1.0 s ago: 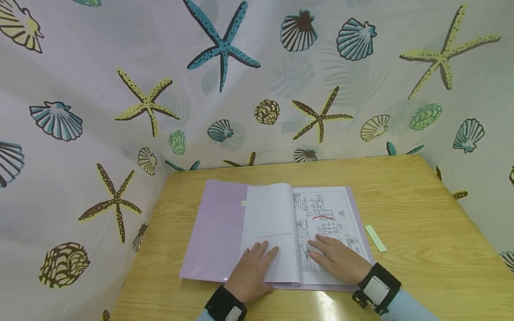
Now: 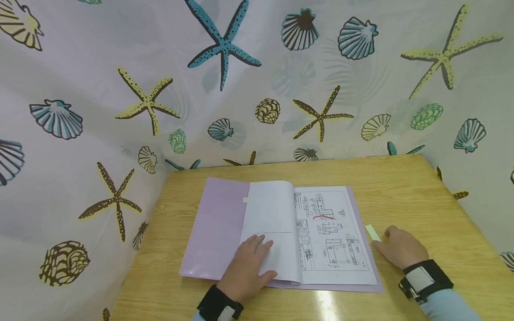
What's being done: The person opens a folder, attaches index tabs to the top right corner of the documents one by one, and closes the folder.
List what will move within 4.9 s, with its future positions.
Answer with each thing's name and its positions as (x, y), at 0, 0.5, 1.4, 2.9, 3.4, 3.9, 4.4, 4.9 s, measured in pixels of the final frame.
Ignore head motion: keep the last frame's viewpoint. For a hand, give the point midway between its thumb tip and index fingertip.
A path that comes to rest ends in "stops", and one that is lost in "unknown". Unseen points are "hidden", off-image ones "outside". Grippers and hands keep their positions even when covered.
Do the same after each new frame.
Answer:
pale green index tab pad: (374, 235) (374, 235) (358, 229) (300, 264) (298, 261) (296, 255) stops
left hand: (276, 252) (275, 252) (275, 246) (297, 257) (296, 255) stops
right hand: (377, 235) (375, 239) (357, 233) (305, 262) (301, 258) (303, 253) stops

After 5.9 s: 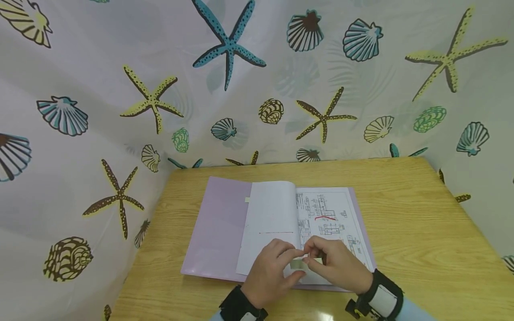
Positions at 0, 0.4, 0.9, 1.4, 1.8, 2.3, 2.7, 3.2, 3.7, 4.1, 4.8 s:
pale green index tab pad: (304, 264) (303, 266) (304, 260) (304, 255) (306, 250) (309, 248) (309, 247) (313, 248) (335, 239) (350, 233) (374, 234)
single pale green index tab: hidden hidden (296, 258) (292, 251) (289, 249) (284, 248) (282, 247) stops
left hand: (304, 259) (303, 262) (294, 253) (288, 246) (288, 244) (284, 242) (280, 241) (278, 241) stops
right hand: (303, 252) (301, 254) (301, 251) (301, 250) (305, 247) (307, 245) (308, 245) (312, 244) unknown

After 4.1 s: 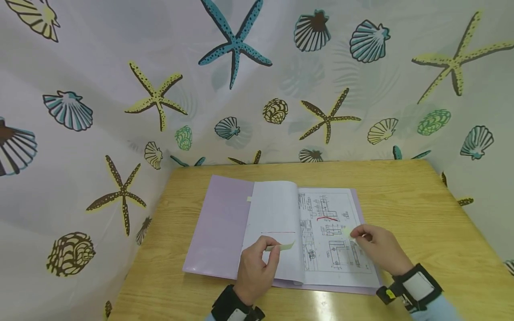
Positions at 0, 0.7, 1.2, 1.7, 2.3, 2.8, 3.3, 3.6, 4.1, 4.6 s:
pale green index tab pad: (353, 235) (377, 236) (376, 239) stops
single pale green index tab: (281, 247) (281, 247) (281, 248) (281, 248) (287, 253) (286, 259) (292, 264) (295, 264) (299, 263) (300, 263)
left hand: (278, 241) (278, 241) (279, 242) (280, 242) (284, 248) (286, 253) (292, 258) (295, 258) (298, 258) (300, 260)
right hand: (350, 232) (372, 229) (371, 233) (371, 233) (340, 230) (309, 249) (300, 256) (299, 255) (304, 254) (306, 252)

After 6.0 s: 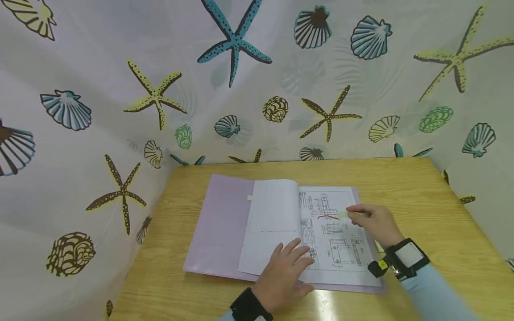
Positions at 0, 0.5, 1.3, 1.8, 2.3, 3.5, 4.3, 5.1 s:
single pale green index tab: (346, 214) (349, 207) (347, 203) stops
right hand: (344, 210) (346, 201) (339, 200) (338, 203) (337, 202) (336, 202) (337, 203) (348, 197)

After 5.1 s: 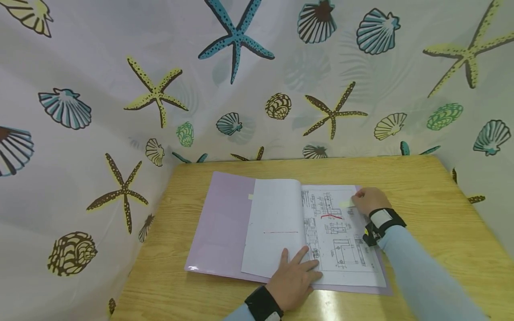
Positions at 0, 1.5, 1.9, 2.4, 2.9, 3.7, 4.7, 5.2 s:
right hand: (352, 196) (342, 208) (343, 210) (341, 207) (346, 221) (344, 240) stops

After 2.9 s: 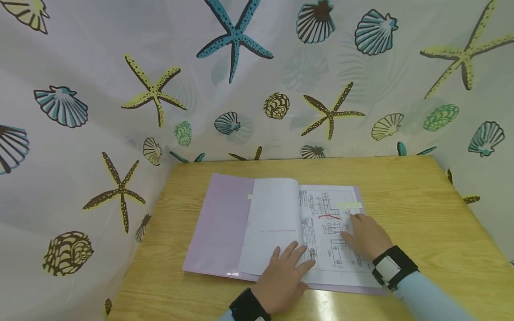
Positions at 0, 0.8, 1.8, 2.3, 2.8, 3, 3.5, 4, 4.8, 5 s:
single pale green index tab: (350, 205) (350, 205) (350, 205) (350, 205) (350, 205) (350, 205) (351, 203) (351, 198) (320, 183) (309, 175)
technical drawing page with red curved mark: (335, 234) (335, 234) (335, 234) (333, 233) (333, 233) (332, 233) (334, 232) (336, 231) (319, 230) (309, 226)
left hand: (310, 268) (264, 258) (263, 262) (264, 262) (264, 263) (264, 263) (265, 263) (265, 261) (265, 259) (265, 256)
right hand: (343, 221) (341, 240) (340, 239) (340, 239) (337, 239) (337, 239) (348, 230) (361, 218) (329, 219) (314, 224)

